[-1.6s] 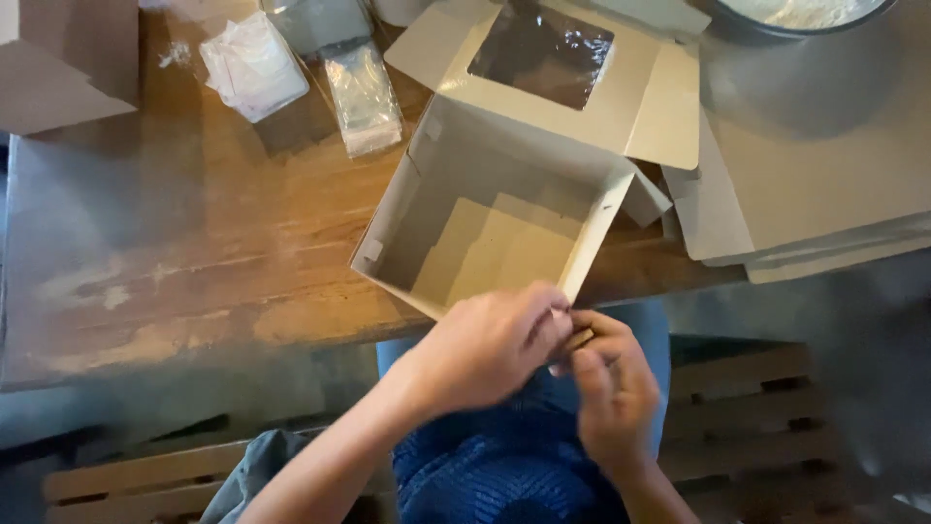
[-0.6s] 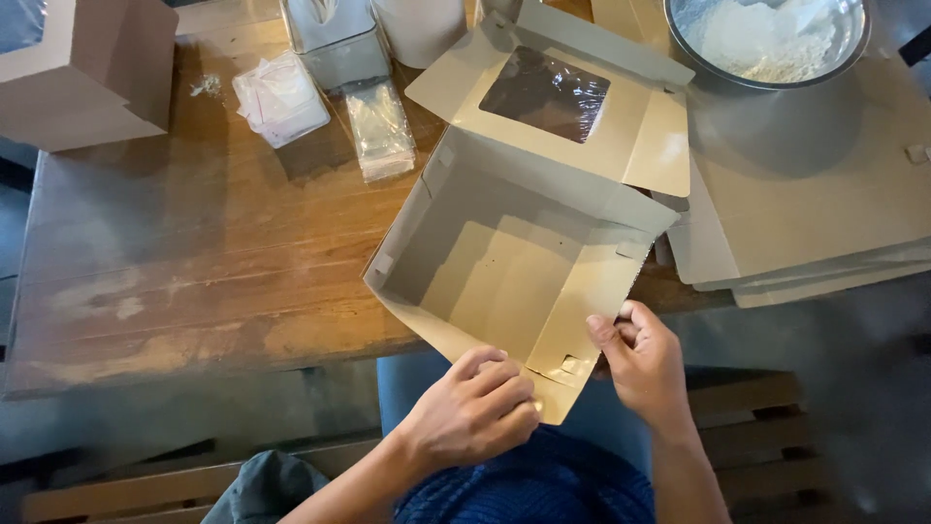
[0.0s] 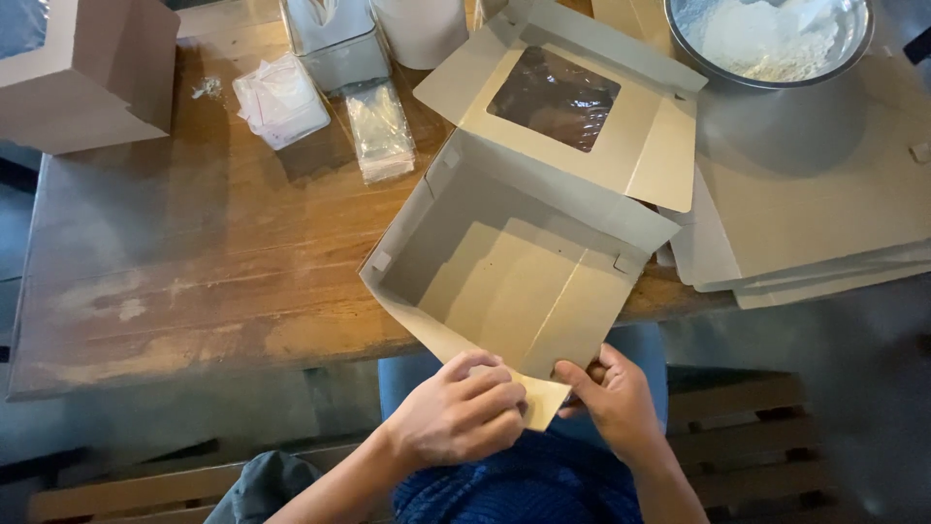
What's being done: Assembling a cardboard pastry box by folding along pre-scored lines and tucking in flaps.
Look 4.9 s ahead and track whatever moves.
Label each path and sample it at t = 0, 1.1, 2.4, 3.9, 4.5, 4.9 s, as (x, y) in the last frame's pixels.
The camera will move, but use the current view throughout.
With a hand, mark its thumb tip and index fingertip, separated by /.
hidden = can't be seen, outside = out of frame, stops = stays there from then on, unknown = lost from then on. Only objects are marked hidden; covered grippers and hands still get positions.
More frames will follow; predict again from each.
brown cardboard pastry box with window lid: (532, 201) (531, 185) (523, 179) (519, 189) stops
left hand: (523, 408)/(508, 418) (548, 321)/(522, 338) (532, 324)/(532, 318) (525, 367)/(505, 380) (562, 318)/(580, 278) (563, 337)/(590, 298)
right hand: (559, 367)/(560, 354) (561, 350)/(548, 355) (549, 341)/(546, 348) (630, 311)/(620, 293) (636, 253)/(640, 276) (657, 222)/(665, 259)

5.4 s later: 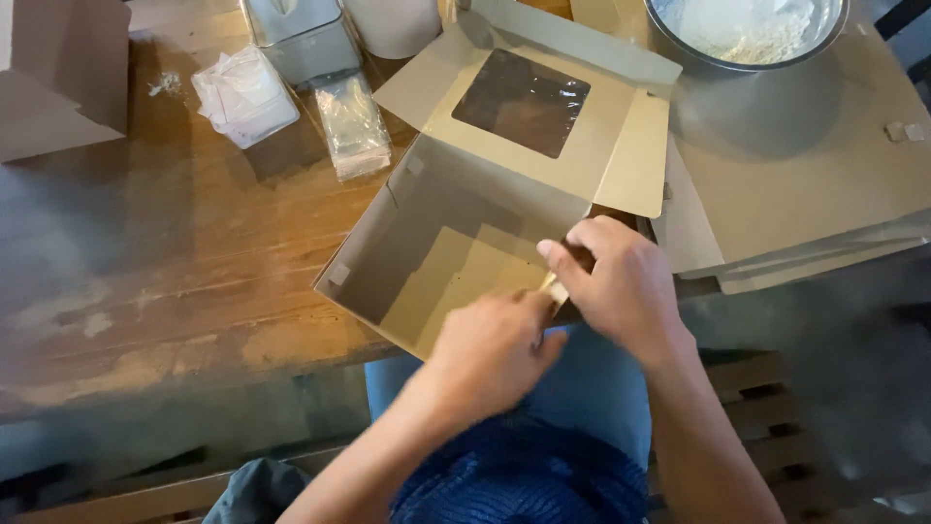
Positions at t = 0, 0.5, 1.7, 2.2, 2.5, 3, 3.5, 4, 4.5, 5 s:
brown cardboard pastry box with window lid: (498, 192) (497, 185) (491, 196) (492, 198) (493, 200) (490, 203) (491, 223) (492, 228) (489, 220) (492, 220)
left hand: (554, 331)/(544, 309) (603, 226)/(576, 232) (566, 238)/(562, 250) (565, 240)/(567, 235) (568, 245)/(566, 243) (565, 251)/(553, 263) (544, 293)/(544, 299) (581, 288)/(553, 286) (388, 159)/(353, 123) (387, 160)/(374, 169)
right hand: (551, 243)/(571, 254) (556, 263)/(592, 250) (582, 241)/(591, 225) (584, 240)/(588, 228) (578, 242)/(583, 231) (579, 260)/(582, 238) (650, 237)/(624, 233) (638, 218)/(659, 169) (637, 216)/(674, 169) (627, 211)/(665, 159)

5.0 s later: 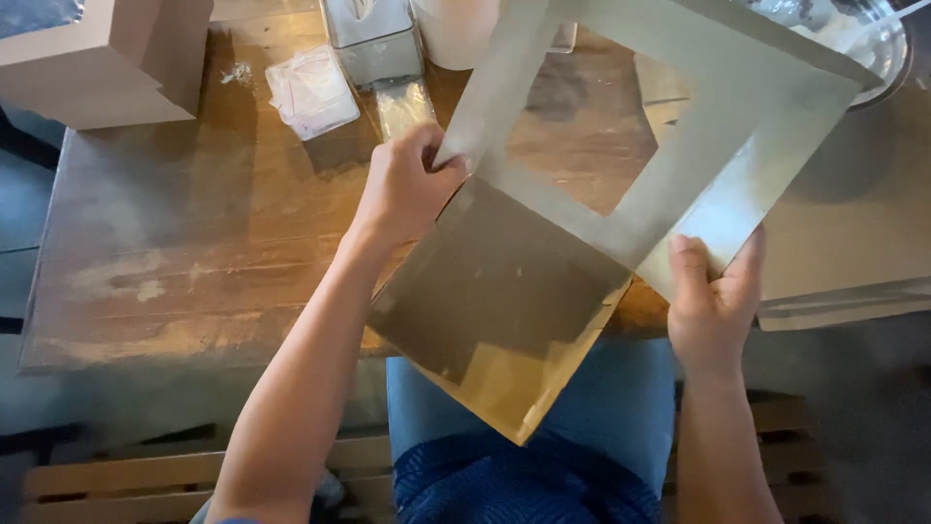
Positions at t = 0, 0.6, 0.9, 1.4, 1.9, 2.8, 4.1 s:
brown cardboard pastry box with window lid: (547, 233) (547, 271) (563, 279) (547, 279) (543, 290) (532, 282) (534, 283)
left hand: (451, 166)/(437, 173) (444, 222)/(450, 225) (455, 248)/(445, 254) (457, 166)/(429, 157) (450, 139)/(438, 117) (450, 137)/(459, 118) (460, 135)/(468, 124)
right hand: (684, 239)/(728, 192) (666, 206)/(686, 188) (653, 228)/(675, 198) (631, 255)/(648, 216) (636, 269)/(640, 203) (609, 223)/(623, 148) (463, 212)/(455, 185)

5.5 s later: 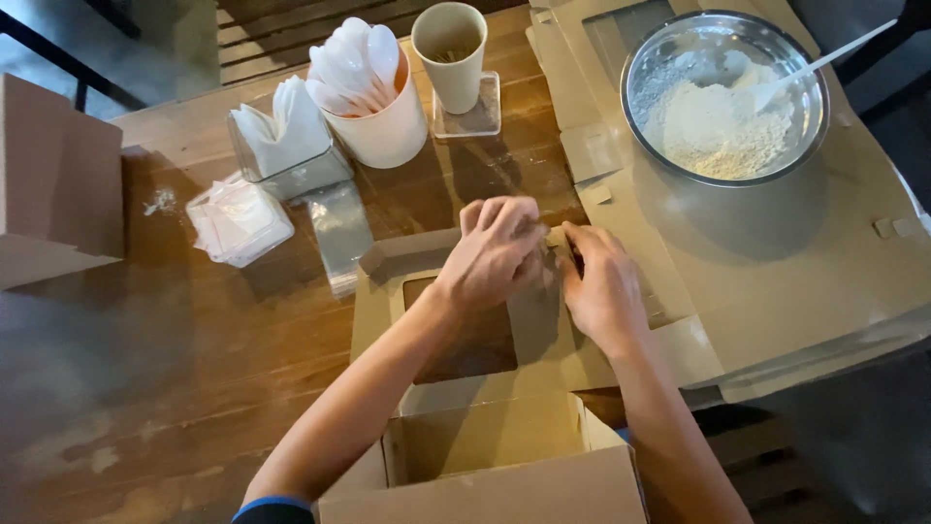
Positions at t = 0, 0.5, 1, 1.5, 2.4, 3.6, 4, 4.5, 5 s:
brown cardboard pastry box with window lid: (480, 405) (479, 409) (482, 418) (483, 422) (488, 418) (485, 418) (508, 414) (512, 413) (516, 410)
left hand: (533, 256)/(535, 245) (531, 233)/(524, 224) (532, 244)/(526, 246) (526, 244)/(529, 246) (526, 243)/(530, 245) (508, 258)/(512, 262) (360, 276)/(333, 250) (388, 278)/(374, 252) (406, 301)/(367, 280)
right hand: (560, 260)/(564, 227) (547, 256)/(545, 239) (541, 246)/(538, 250) (544, 246)/(539, 255) (541, 244)/(539, 251) (537, 239)/(546, 252) (545, 239)/(553, 240) (544, 237)/(559, 239) (503, 242)/(494, 205)

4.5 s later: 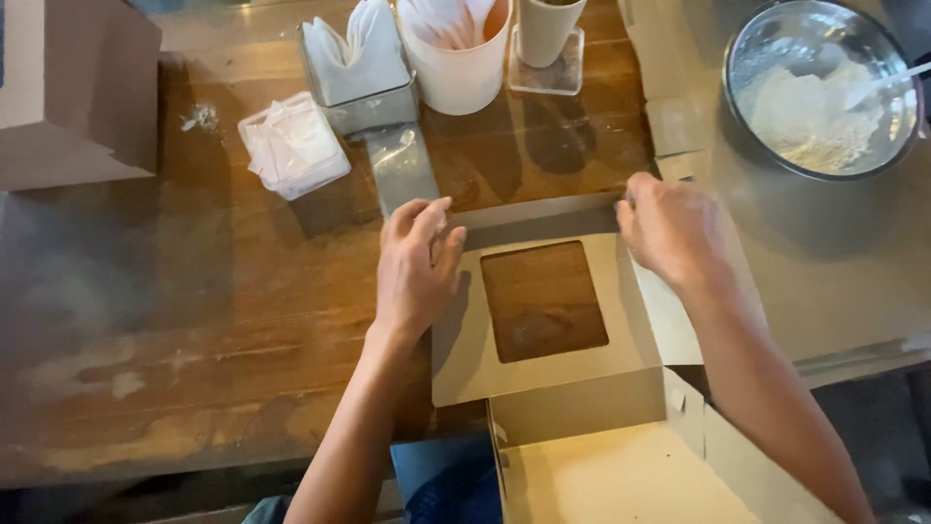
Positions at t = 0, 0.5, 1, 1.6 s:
left hand: (459, 234)/(447, 205) (466, 261)/(430, 234) (471, 269)/(433, 234) (453, 244)/(439, 249)
right hand: (627, 211)/(639, 215) (584, 210)/(584, 170) (474, 253)/(459, 240) (470, 246)/(460, 243)

